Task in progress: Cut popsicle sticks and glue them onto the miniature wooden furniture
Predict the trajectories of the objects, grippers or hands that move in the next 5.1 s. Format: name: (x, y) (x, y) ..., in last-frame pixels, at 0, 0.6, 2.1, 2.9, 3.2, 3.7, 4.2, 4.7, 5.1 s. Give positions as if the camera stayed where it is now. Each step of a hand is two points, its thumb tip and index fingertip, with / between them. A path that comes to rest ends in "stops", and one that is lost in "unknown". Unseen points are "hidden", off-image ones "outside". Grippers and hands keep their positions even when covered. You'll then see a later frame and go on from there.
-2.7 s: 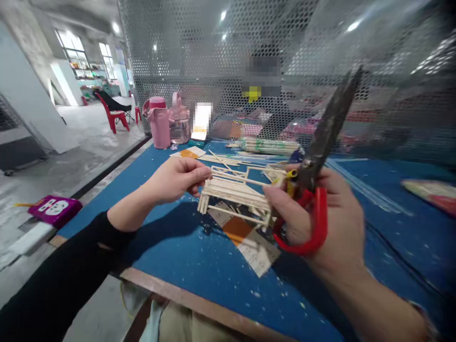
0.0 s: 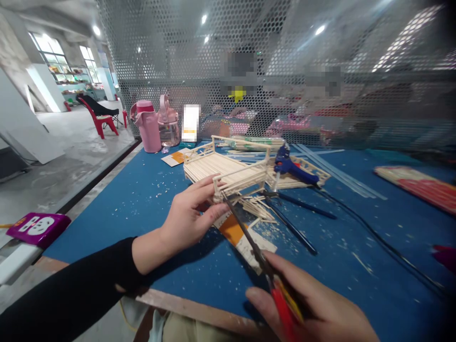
miniature wooden stick bed: (229, 171) (240, 173) (210, 157) (205, 157) (217, 170) (233, 178) (228, 185) (234, 187) (232, 184)
large scissors with red and yellow handles: (265, 266) (263, 245) hidden (257, 263) (253, 257) (309, 172) (289, 179) (307, 181) (300, 187)
left hand: (229, 207)/(232, 186) (231, 212)/(235, 193) (217, 204)/(225, 188) (216, 201)/(222, 186) (221, 206)/(227, 188) (216, 195)/(218, 178) (200, 176)/(211, 177) (219, 189)/(215, 173) (212, 181)/(214, 175)
right hand: (250, 278)/(246, 251) (251, 254)/(248, 230) unknown

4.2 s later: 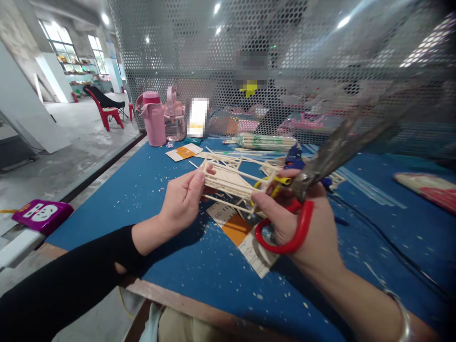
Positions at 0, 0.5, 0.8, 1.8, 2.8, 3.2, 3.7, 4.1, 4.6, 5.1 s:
miniature wooden stick bed: (235, 183) (242, 185) (240, 183) (245, 189) (242, 194) (249, 190) (234, 186) (241, 186) (238, 185) (235, 180)
large scissors with red and yellow handles: (304, 181) (325, 183) (318, 189) (348, 183) (338, 184) (347, 183) (310, 191) (321, 187) (314, 191) (273, 199)
left hand: (206, 172)/(217, 174) (226, 187)/(221, 170) (218, 178)/(220, 172) (204, 172)/(206, 184) (217, 184)/(211, 191) (182, 162)/(188, 163) (227, 196)/(215, 200) (212, 185)/(223, 189) (205, 186)/(210, 186) (202, 179)/(206, 179)
right hand: (253, 190)/(276, 178) (263, 190)/(296, 175) (256, 197)/(293, 179) (273, 194)/(312, 177) (268, 198)/(301, 178) (275, 193)/(318, 180) (257, 201)/(288, 184) (263, 196)/(295, 182) (258, 198)/(291, 184) (241, 203)/(267, 188)

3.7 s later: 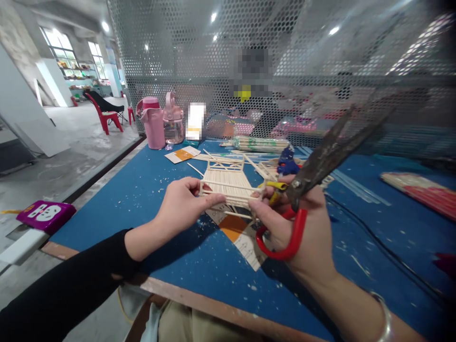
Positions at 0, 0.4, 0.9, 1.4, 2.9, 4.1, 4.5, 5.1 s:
miniature wooden stick bed: (229, 184) (236, 184) (233, 183) (231, 179) (230, 178) (200, 163) (199, 164) (195, 156)
large scissors with red and yellow handles: (297, 187) (307, 183) (301, 187) (265, 196) (290, 184) (306, 176) (244, 216) (250, 222)
left hand: (223, 194)/(213, 198) (209, 184)/(220, 187) (203, 185)/(208, 185) (200, 178)/(204, 179) (208, 178)/(208, 180) (196, 169)/(199, 164) (192, 164)/(197, 161) (188, 162)/(192, 156)
right hand: (251, 197)/(278, 182) (256, 193)/(284, 180) (251, 195)/(281, 181) (237, 200)/(260, 186) (249, 192)/(273, 176) (286, 180)/(275, 178) (239, 233)/(241, 234) (267, 207)/(240, 241)

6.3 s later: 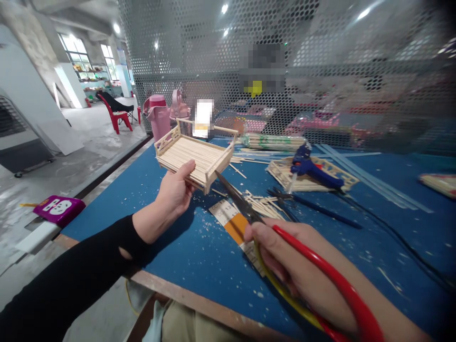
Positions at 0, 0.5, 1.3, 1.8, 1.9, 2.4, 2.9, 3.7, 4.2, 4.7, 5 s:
miniature wooden stick bed: (196, 155) (234, 190) (242, 183) (250, 184) (253, 182) (251, 177) (243, 183) (235, 185) (236, 189) (233, 194) (231, 199)
large scissors with red and yellow handles: (253, 218) (323, 179) (342, 185) (378, 191) (378, 193) (362, 201) (355, 198) (341, 191) (333, 193) (341, 188) (338, 189)
left hand: (195, 161)/(192, 158) (220, 181)/(230, 185) (217, 179)/(221, 189) (240, 194)/(233, 173) (231, 183)/(231, 178) (214, 169)/(222, 179) (210, 164)/(210, 175) (199, 155)/(200, 171) (216, 170)/(212, 182) (207, 158)/(216, 148) (210, 187)/(223, 150)
right hand: (247, 219)/(262, 254) (267, 189)/(289, 178) (273, 187)/(303, 179) (290, 183)/(328, 180) (283, 187)/(324, 181) (268, 200)/(311, 188) (271, 198)/(308, 189) (264, 203)/(293, 186) (259, 205)/(286, 189) (267, 208)/(295, 184) (265, 208)/(293, 186)

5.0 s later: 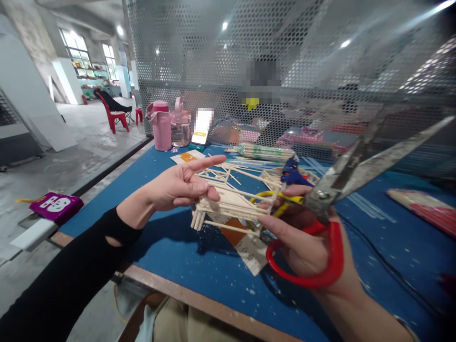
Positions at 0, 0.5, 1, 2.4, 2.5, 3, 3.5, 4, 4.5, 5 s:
miniature wooden stick bed: (230, 202) (242, 192) (247, 195) (247, 189) (247, 187) (257, 181) (244, 184) (252, 180) (235, 185) (230, 182)
large scissors with red and yellow handles: (321, 198) (334, 197) (334, 198) (335, 192) (335, 194) (369, 194) (343, 205) (361, 192) (327, 189) (302, 190)
left hand: (214, 191)/(224, 157) (203, 166)/(203, 163) (223, 182)/(217, 195) (237, 185)/(235, 185) (239, 186)/(234, 189) (202, 165)/(205, 171) (218, 183)/(210, 193) (198, 155)/(192, 177) (213, 165)/(210, 186) (226, 176)/(217, 201)
right hand: (261, 212)/(285, 193) (267, 204)/(296, 190) (267, 205)/(297, 192) (271, 197)/(296, 185) (273, 199)/(296, 183) (292, 197)/(320, 178) (269, 208)/(304, 188) (287, 197)/(322, 179) (268, 207)/(291, 182) (267, 200)/(270, 181)

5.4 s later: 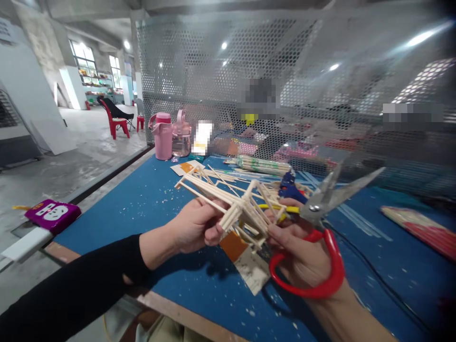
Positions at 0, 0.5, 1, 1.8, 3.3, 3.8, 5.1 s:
miniature wooden stick bed: (232, 201) (237, 196) (248, 191) (240, 196) (256, 189) (225, 208) (207, 185)
large scissors with red and yellow handles: (314, 210) (308, 209) (317, 212) (329, 214) (358, 213) (278, 223) (357, 325)
left hand: (237, 204)/(220, 220) (210, 186)/(209, 187) (209, 181)/(212, 186) (206, 191)/(211, 184) (223, 200)/(222, 212) (217, 215)/(214, 188) (202, 198)/(198, 194)
right hand: (269, 225)/(281, 199) (275, 213)/(279, 197) (286, 213)/(291, 202) (283, 218)/(293, 202) (303, 216)/(326, 209) (245, 229)/(256, 211) (257, 236)/(258, 239)

